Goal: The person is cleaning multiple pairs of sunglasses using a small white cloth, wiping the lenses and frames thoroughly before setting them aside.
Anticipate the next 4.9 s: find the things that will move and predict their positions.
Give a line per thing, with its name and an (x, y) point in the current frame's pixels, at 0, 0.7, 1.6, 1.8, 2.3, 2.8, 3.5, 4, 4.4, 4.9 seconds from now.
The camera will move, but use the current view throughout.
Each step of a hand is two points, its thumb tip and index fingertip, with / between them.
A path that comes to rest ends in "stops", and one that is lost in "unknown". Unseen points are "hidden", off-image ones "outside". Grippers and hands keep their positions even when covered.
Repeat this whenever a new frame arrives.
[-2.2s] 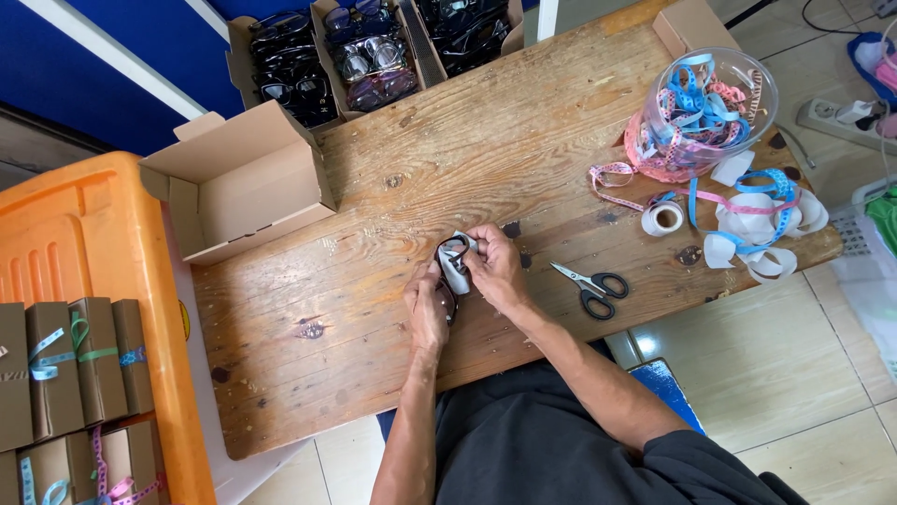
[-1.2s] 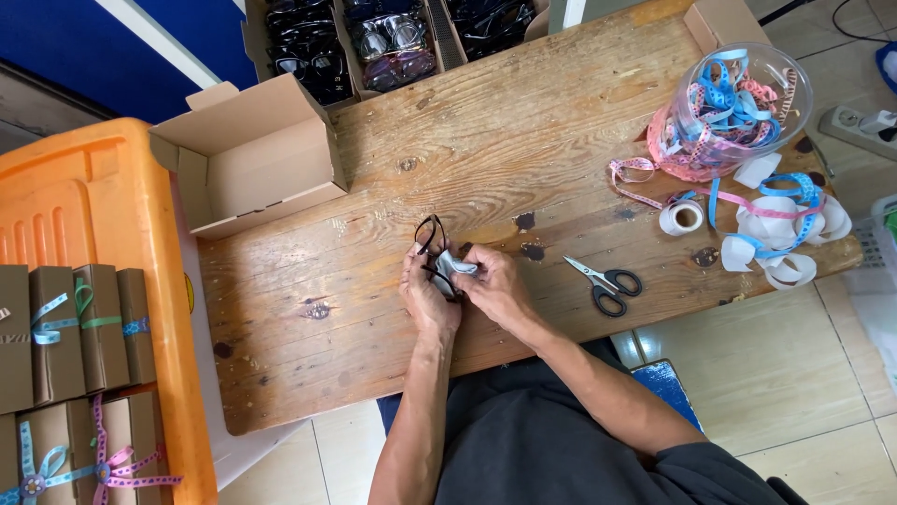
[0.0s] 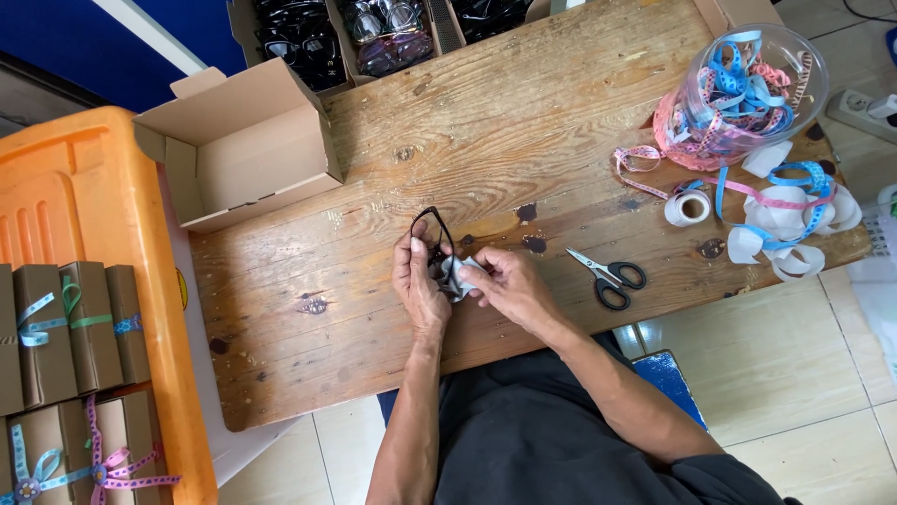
black-framed glasses: (437, 250) (469, 262) (444, 248) (457, 255) (456, 251) (466, 260) (470, 259) (464, 268) stops
small pale grey cleaning cloth: (460, 276) (467, 307) (471, 214) (459, 221) (529, 248) (470, 229) (462, 229) (464, 255) (462, 237) (459, 253)
left hand: (413, 237)/(420, 221) (450, 249)/(458, 229) (437, 236)/(444, 215) (453, 241)/(457, 221) (445, 237)/(445, 223) (463, 243)/(465, 226) (450, 242)/(466, 230) (445, 245)/(468, 246) (446, 247)/(465, 240) (443, 246)/(467, 256)
right hand: (462, 271)/(467, 276) (462, 307)/(467, 301) (489, 215)/(476, 206) (478, 220)/(470, 218) (545, 248)/(537, 248) (483, 221)/(488, 214) (466, 223)/(484, 222) (467, 253)/(487, 232) (470, 232)/(467, 236) (462, 250)/(467, 239)

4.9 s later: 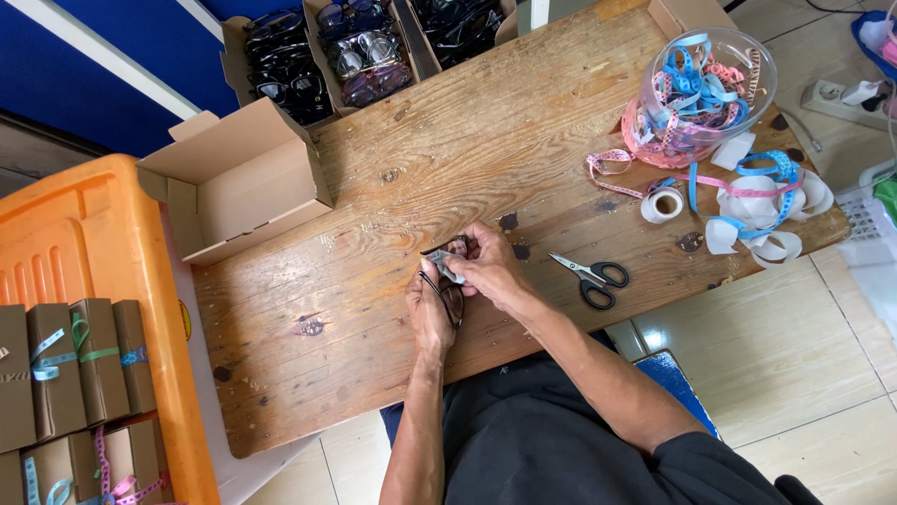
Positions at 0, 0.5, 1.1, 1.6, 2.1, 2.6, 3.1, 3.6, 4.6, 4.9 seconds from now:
black-framed glasses: (448, 281) (451, 279) (438, 264) (430, 269) (433, 266) (438, 274) (446, 266) (424, 257) (449, 263) (438, 250)
small pale grey cleaning cloth: (444, 264) (458, 254) (440, 289) (433, 293) (435, 292) (440, 314) (450, 297) (528, 239) (432, 238) (425, 261)
left hand: (428, 258)/(451, 266) (431, 257)/(451, 250) (416, 246)/(439, 234) (409, 251)/(436, 239) (407, 256)/(437, 242) (392, 260)/(435, 244) (422, 253)/(443, 238) (395, 249)/(421, 232) (435, 255)/(431, 235) (426, 255)/(420, 231)
right hand: (446, 260)/(451, 250) (462, 254)/(455, 252) (441, 276)/(448, 274) (439, 288)/(458, 252) (443, 284)/(457, 254) (442, 297)/(458, 256) (446, 274)/(463, 255) (526, 227)/(522, 217) (437, 238)/(439, 218) (432, 268)/(435, 251)

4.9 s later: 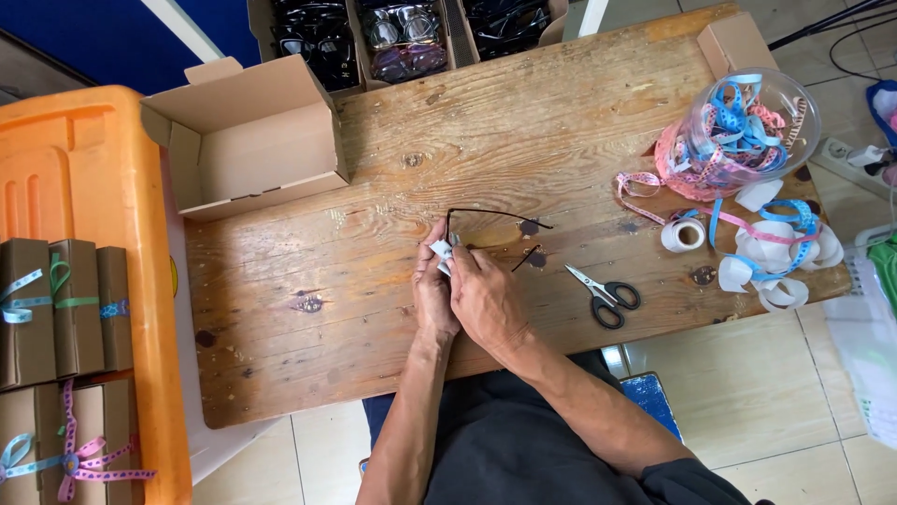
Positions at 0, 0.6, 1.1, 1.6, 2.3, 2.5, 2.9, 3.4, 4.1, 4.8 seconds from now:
black-framed glasses: (454, 244) (452, 247) (412, 239) (457, 241) (462, 272) (462, 272) (465, 271) (459, 270) (452, 254) (442, 252)
small pale grey cleaning cloth: (443, 254) (443, 252) (475, 275) (480, 232) (461, 242) (456, 249) (474, 244) (477, 259) (474, 272) (474, 278)
left hand: (442, 248)/(438, 222) (443, 251)/(436, 224) (393, 232)/(383, 205) (472, 246)/(472, 221) (431, 261)/(463, 246) (410, 263)/(458, 245) (416, 264)/(471, 242) (399, 262)/(463, 234) (430, 238)/(447, 218) (417, 235)/(434, 214)
right hand: (449, 262)/(454, 245) (444, 265)/(451, 264) (494, 281)/(489, 281) (483, 254)/(475, 247) (452, 225)/(458, 243) (442, 243)/(454, 243) (468, 224)/(467, 236) (462, 245)/(466, 235) (450, 275)/(475, 254) (451, 279)/(469, 268)

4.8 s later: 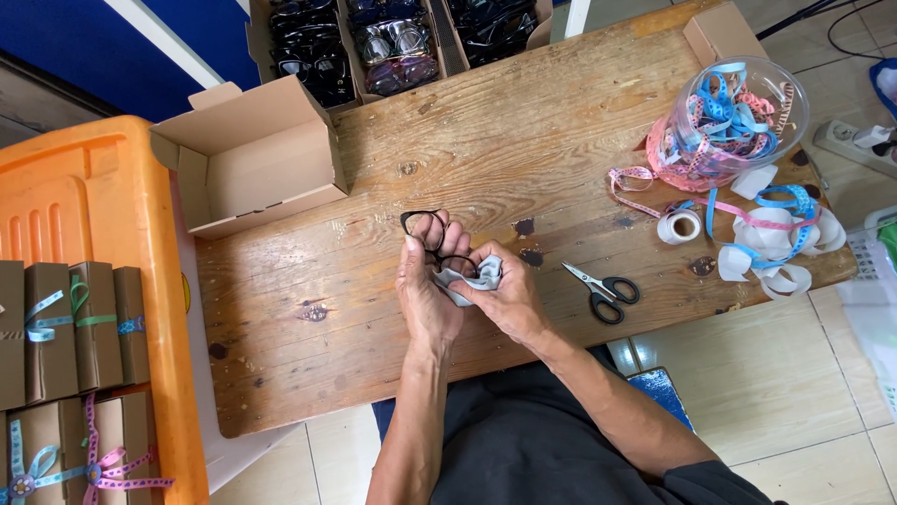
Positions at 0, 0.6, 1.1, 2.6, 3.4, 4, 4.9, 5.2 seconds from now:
black-framed glasses: (437, 255) (436, 257) (420, 258) (444, 268) (462, 275) (470, 279) (466, 277) (461, 280)
small pale grey cleaning cloth: (471, 279) (465, 281) (555, 260) (554, 260) (460, 251) stops
left hand: (411, 240)/(427, 219) (412, 247)/(428, 225) (395, 246)/(401, 226) (419, 246)/(433, 246) (451, 251)/(472, 259) (486, 297)/(481, 267) (484, 289)/(476, 292) (478, 290)/(476, 285)
right hand: (447, 281)/(464, 269) (446, 295)/(467, 279) (497, 263)/(500, 245) (465, 267)/(459, 263) (465, 242)/(461, 241) (469, 238)/(481, 231) (471, 227)/(476, 228) (467, 228)/(468, 231)

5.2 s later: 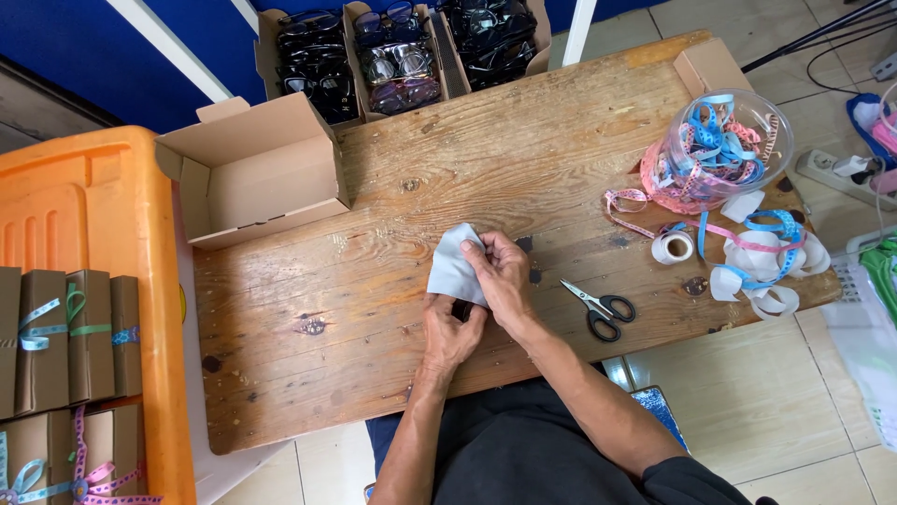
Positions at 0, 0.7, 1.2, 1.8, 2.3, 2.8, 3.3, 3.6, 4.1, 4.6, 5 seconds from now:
black-framed glasses: (460, 295) (464, 295) (469, 281) (474, 280) (475, 283) (460, 283) (452, 277) (446, 278) (445, 281) (437, 282) (428, 276)
small pale grey cleaning cloth: (457, 267) (456, 265) (474, 261) (476, 263) (478, 271) (460, 275) (459, 271) (456, 274) (459, 308) (454, 295) (463, 340)
left hand: (477, 305)/(475, 300) (478, 298)/(470, 269) (498, 311)/(466, 275) (495, 316)/(446, 257) (499, 311)/(443, 256) (476, 297)/(447, 269) (461, 292)/(446, 267) (453, 294)/(439, 269) (442, 292)/(434, 271) (437, 294)/(426, 273) (421, 291)/(411, 275)
right hand: (467, 243)/(468, 246) (457, 262)/(461, 254) (472, 263)/(466, 252) (486, 246)/(487, 257) (487, 250)/(476, 249) (475, 263)/(472, 277) (469, 265)/(474, 282) (462, 277)/(472, 300) (464, 312)/(476, 332) (455, 298)/(466, 318) (476, 333)/(477, 358)

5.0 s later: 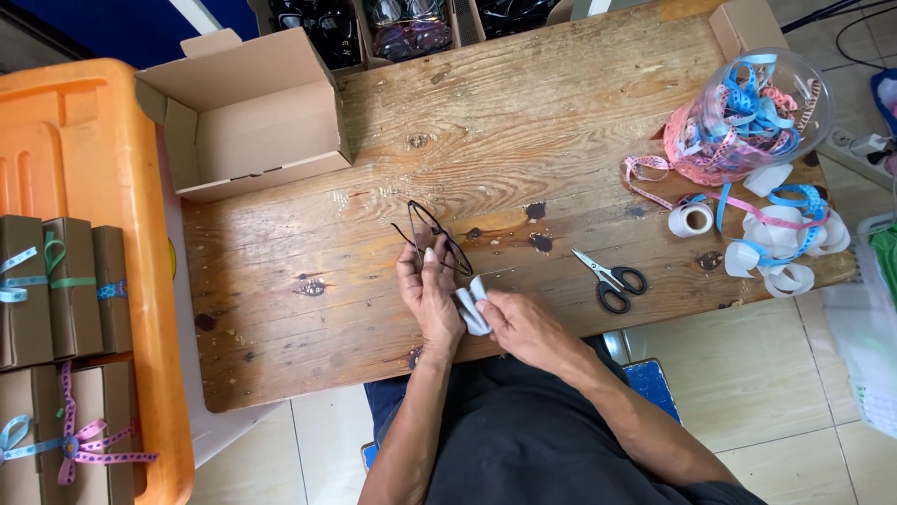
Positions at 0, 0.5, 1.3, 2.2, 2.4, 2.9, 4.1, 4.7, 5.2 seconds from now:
black-framed glasses: (437, 240) (463, 247) (449, 247) (471, 262) (471, 261) (487, 265) (475, 244) (445, 243) (463, 240)
small pale grey cleaning cloth: (472, 307) (489, 250) (457, 268) (478, 294) (479, 294) (484, 297) (484, 264) (485, 263) (497, 268)
left hand: (429, 254)/(419, 237) (448, 253)/(449, 228) (446, 258)/(453, 228) (457, 248)/(465, 247) (460, 248)/(467, 251) (476, 247)/(484, 241) (461, 230)/(466, 230) (429, 230)/(436, 233) (459, 239)/(459, 230)
right hand: (486, 301)/(486, 326) (488, 242)/(477, 264) (461, 272)/(455, 257) (461, 269)/(475, 271) (466, 266)/(477, 264) (480, 273)/(478, 263) (469, 265)/(488, 245) (502, 255)/(506, 250) (512, 255)/(515, 250)

